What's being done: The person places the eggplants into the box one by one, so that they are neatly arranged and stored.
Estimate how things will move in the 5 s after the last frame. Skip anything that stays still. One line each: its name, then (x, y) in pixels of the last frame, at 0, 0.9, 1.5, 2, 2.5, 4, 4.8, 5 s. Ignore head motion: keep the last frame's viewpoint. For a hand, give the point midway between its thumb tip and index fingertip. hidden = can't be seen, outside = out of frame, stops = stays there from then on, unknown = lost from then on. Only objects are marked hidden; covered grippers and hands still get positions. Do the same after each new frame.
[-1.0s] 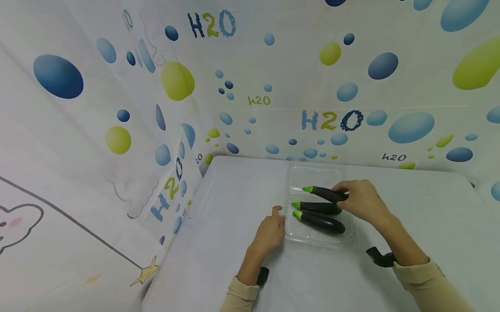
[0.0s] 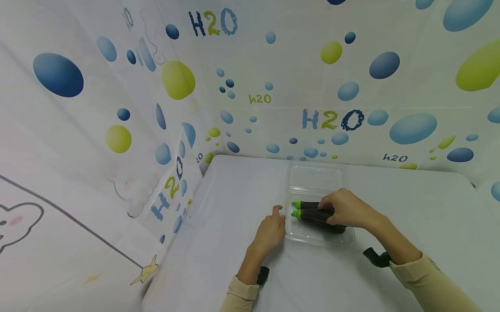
dark purple eggplant with green stem: (318, 216) (315, 221) (315, 227) (317, 231) (316, 237) (326, 241) stops
left hand: (277, 211) (277, 211) (277, 211) (277, 211) (276, 213) (276, 211) (274, 195) (277, 190)
right hand: (317, 216) (312, 221) (311, 226) (315, 229) (315, 232) (345, 204) (346, 193) (344, 192)

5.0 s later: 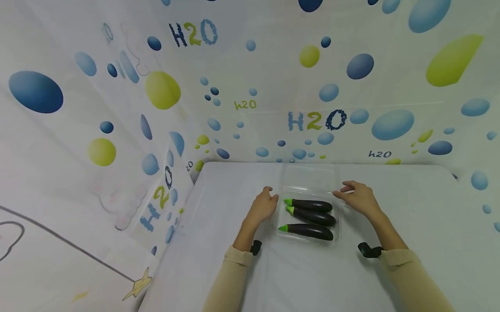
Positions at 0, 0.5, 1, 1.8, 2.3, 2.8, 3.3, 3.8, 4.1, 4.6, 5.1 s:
left hand: (268, 191) (271, 185) (274, 185) (273, 186) (274, 187) (275, 189) (274, 191) (273, 192) (273, 192) (271, 215) (273, 230)
right hand: (332, 188) (330, 186) (330, 186) (333, 185) (333, 187) (334, 191) (341, 194) (339, 198) (339, 201) (342, 200) (344, 210)

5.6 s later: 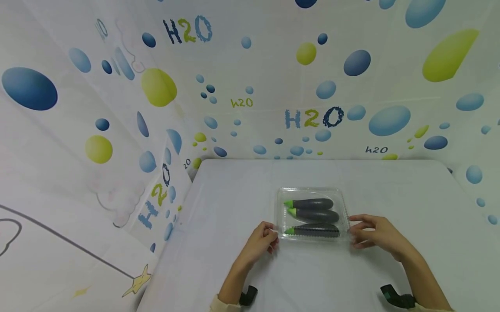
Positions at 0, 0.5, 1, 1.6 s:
right hand: (343, 224) (344, 235) (344, 238) (344, 239)

